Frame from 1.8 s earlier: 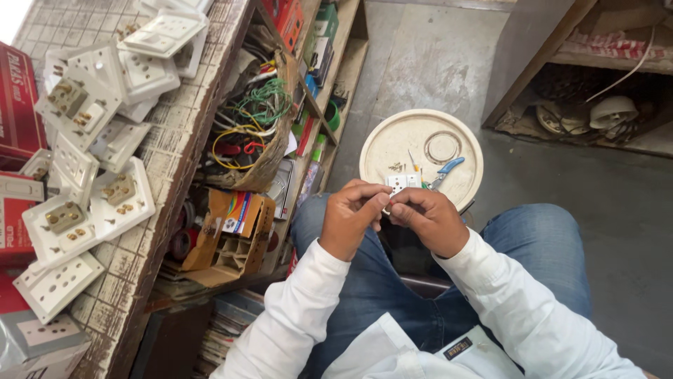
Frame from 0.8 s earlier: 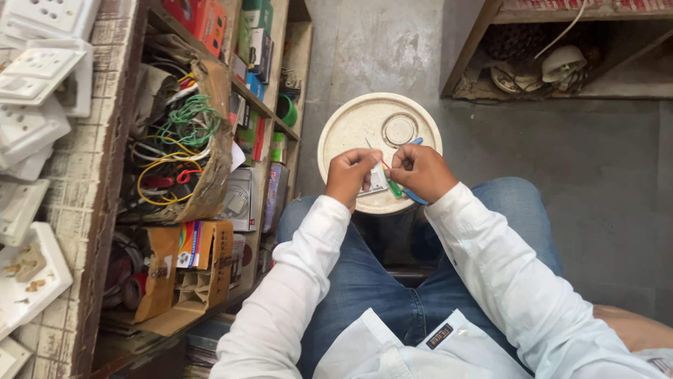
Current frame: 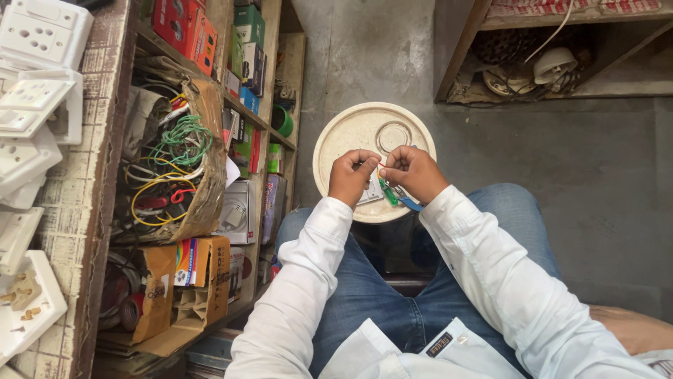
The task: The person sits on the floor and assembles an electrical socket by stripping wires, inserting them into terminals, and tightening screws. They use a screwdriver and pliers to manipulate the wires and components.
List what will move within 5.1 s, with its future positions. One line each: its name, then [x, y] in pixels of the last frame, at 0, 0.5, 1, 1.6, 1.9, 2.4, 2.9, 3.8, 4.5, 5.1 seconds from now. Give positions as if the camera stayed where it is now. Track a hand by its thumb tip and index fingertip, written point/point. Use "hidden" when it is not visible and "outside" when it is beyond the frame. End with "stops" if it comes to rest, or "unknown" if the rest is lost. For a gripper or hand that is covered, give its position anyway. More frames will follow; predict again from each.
white switch socket plate: [371, 189] [371, 189] [375, 186] [361, 191] [336, 232] [315, 261] [318, 270] [310, 270] stops
short red wire: [380, 164] [381, 163] [373, 175] [363, 189] [358, 196] [329, 240] [320, 243] [322, 263] stops
left hand: [376, 160]/[378, 159] [381, 161]/[380, 160] [377, 197]/[372, 168] [369, 178]/[370, 168] [326, 219]/[334, 204] [314, 243]/[318, 231] [316, 253]/[312, 248] [320, 277]/[301, 269] [305, 264]/[311, 252] [315, 267]/[320, 259]
right hand: [383, 171]/[388, 168] [382, 170]/[386, 167] [402, 156]/[401, 161] [402, 151]/[402, 158] [361, 194]/[361, 200] [336, 245]/[339, 244] [329, 243]/[330, 236] [334, 264]/[329, 261] [327, 266]/[327, 264] [334, 261]/[334, 263]

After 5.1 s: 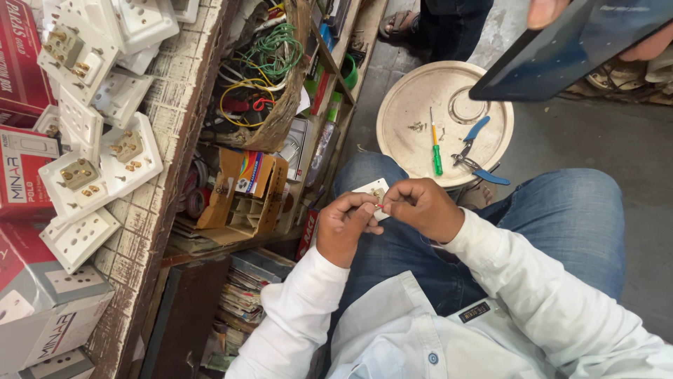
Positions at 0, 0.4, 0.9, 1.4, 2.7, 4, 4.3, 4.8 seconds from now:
white switch socket plate: [372, 198] [375, 201] hidden hidden [368, 204] [368, 208] [371, 214] [366, 215]
short red wire: [377, 207] [378, 205] [471, 143] outside [372, 209] [368, 218] [371, 219] [368, 226]
left hand: [370, 208]/[376, 203] [368, 208]/[371, 202] [437, 85]/[452, 49] [468, 69]/[494, 49] [362, 222]/[362, 208] [364, 226]/[358, 222] [367, 226]/[360, 220] [369, 230]/[365, 221]
right hand: [388, 209]/[387, 211] [392, 208]/[389, 206] [547, 94]/[615, 69] [578, 29]/outside [389, 210]/[382, 204] [381, 220]/[373, 210] [382, 216]/[378, 212] [376, 229]/[373, 222]

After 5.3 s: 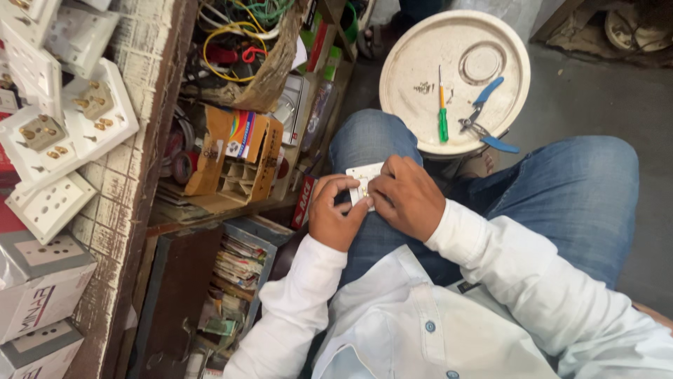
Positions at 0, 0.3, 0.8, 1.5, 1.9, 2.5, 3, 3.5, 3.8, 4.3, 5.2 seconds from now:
white switch socket plate: [364, 184] [364, 189] [371, 180] [310, 149] [318, 148] [319, 148] [321, 146] [370, 193] stops
short red wire: [368, 196] [365, 199] [385, 188] [344, 159] [353, 162] [353, 162] [356, 161] [384, 203] stops
green and yellow screwdriver: [442, 104] [442, 104] [435, 103] [398, 162] [384, 167] [385, 167] [397, 159] [392, 160] [401, 177] [398, 175] [403, 198]
left hand: [370, 204]/[357, 188] [371, 204]/[361, 195] [369, 199]/[356, 179] [332, 155]/[312, 119] [338, 156]/[325, 117] [337, 156]/[324, 117] [341, 157]/[319, 119] [363, 178]/[340, 144] [252, 119]/[267, 116] [365, 175]/[377, 164] [362, 193]/[374, 177]
right hand: [373, 201]/[373, 191] [370, 204]/[369, 194] [431, 126]/[443, 107] [424, 174]/[420, 158] [410, 183]/[402, 167] [408, 184]/[403, 170] [417, 176]/[413, 160] [405, 172]/[395, 167] [402, 187]/[392, 178] [423, 179]/[405, 175] [422, 180]/[400, 197]

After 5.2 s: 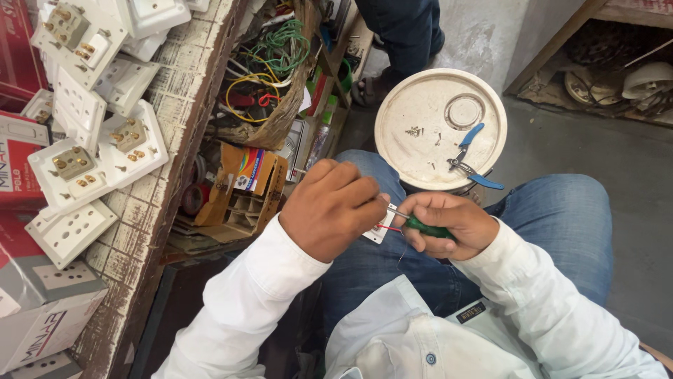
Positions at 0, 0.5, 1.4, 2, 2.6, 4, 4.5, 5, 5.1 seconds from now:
white switch socket plate: [381, 223] [375, 219] [369, 214] [334, 180] [337, 177] [341, 172] stops
short red wire: [390, 228] [387, 227] [383, 225] [345, 205] [349, 204] stops
green and yellow screwdriver: [410, 220] [399, 209] [424, 204] [402, 200] [400, 195] [396, 202] stops
left hand: [371, 216]/[381, 201] [393, 227]/[413, 204] [376, 217]/[335, 181] [334, 185]/[324, 163] [342, 185]/[329, 163] [345, 185]/[334, 162] stops
right hand: [423, 205]/[402, 221] [413, 232]/[409, 198] [441, 216]/[440, 196] [415, 210]/[416, 197] [418, 205]/[417, 193] [406, 209]/[408, 198] [405, 206]/[401, 225] [404, 222]/[403, 204] [404, 223]/[401, 204]

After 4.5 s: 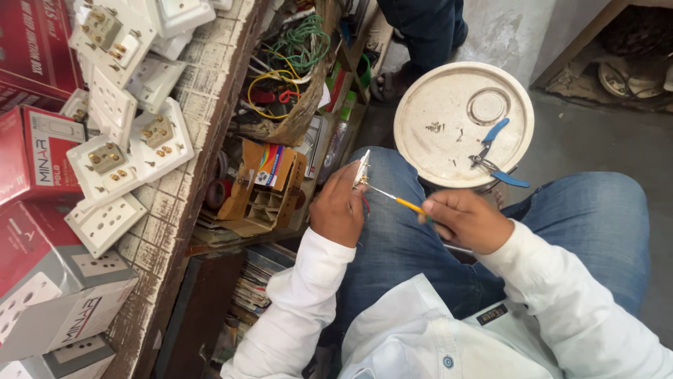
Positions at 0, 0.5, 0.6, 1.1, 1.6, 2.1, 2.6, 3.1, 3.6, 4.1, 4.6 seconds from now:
white switch socket plate: [362, 172] [359, 173] [359, 174] [361, 173] [368, 197] [374, 194] [375, 198] [372, 195] [376, 200] [376, 200] [378, 206]
short red wire: [367, 206] [369, 205] [369, 206] [368, 205] [357, 195] [362, 191] [367, 194] [365, 190] [376, 197] [371, 194] [370, 198]
green and yellow screwdriver: [414, 208] [415, 204] [415, 205] [411, 208] [464, 149] [435, 152] stops
blue-handled wire stripper pliers: [489, 159] [489, 159] [489, 159] [489, 159] [489, 159] [489, 159] [487, 165] [376, 207] [359, 244] [371, 246] [448, 181]
left hand: [361, 188]/[356, 165] [359, 185]/[351, 162] [359, 186]/[352, 162] [360, 186]/[354, 164] [366, 190]/[377, 169] [365, 211]/[353, 189] [354, 200]/[353, 199] [350, 196]/[348, 199] [355, 207]/[357, 205] [356, 201]/[343, 187] [367, 199]/[364, 196]
right hand: [421, 206]/[417, 225] [421, 222]/[420, 204] [421, 222]/[418, 204] [418, 221]/[418, 206] [461, 167]/[466, 155] [480, 181]/[467, 134] [496, 189]/[483, 142] [432, 213]/[417, 185] [395, 252]/[373, 232] [414, 261]/[384, 238] [432, 201]/[430, 169]

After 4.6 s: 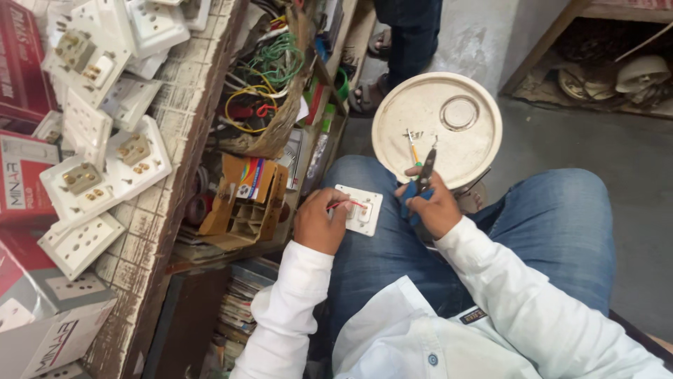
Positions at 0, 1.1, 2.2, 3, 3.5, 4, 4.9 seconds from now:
white switch socket plate: [359, 210] [348, 196] [352, 196] [355, 201] stops
short red wire: [350, 202] hidden [362, 191] [353, 196] [358, 201] [354, 207] [355, 207]
blue-handled wire stripper pliers: [423, 183] [396, 196] [374, 197] [477, 138] [475, 146] stops
left hand: [347, 203]/[344, 200] [354, 193]/[354, 187] [363, 199]/[362, 194] [361, 201]/[359, 195] [357, 205]/[354, 197] [348, 203]/[342, 211] [345, 188]/[338, 214]
right hand: [411, 204]/[409, 172] [401, 206]/[393, 177] [398, 207]/[385, 186] [442, 150]/[456, 121] [361, 210]/[358, 201] [357, 213]/[366, 211] [362, 214]/[364, 208]

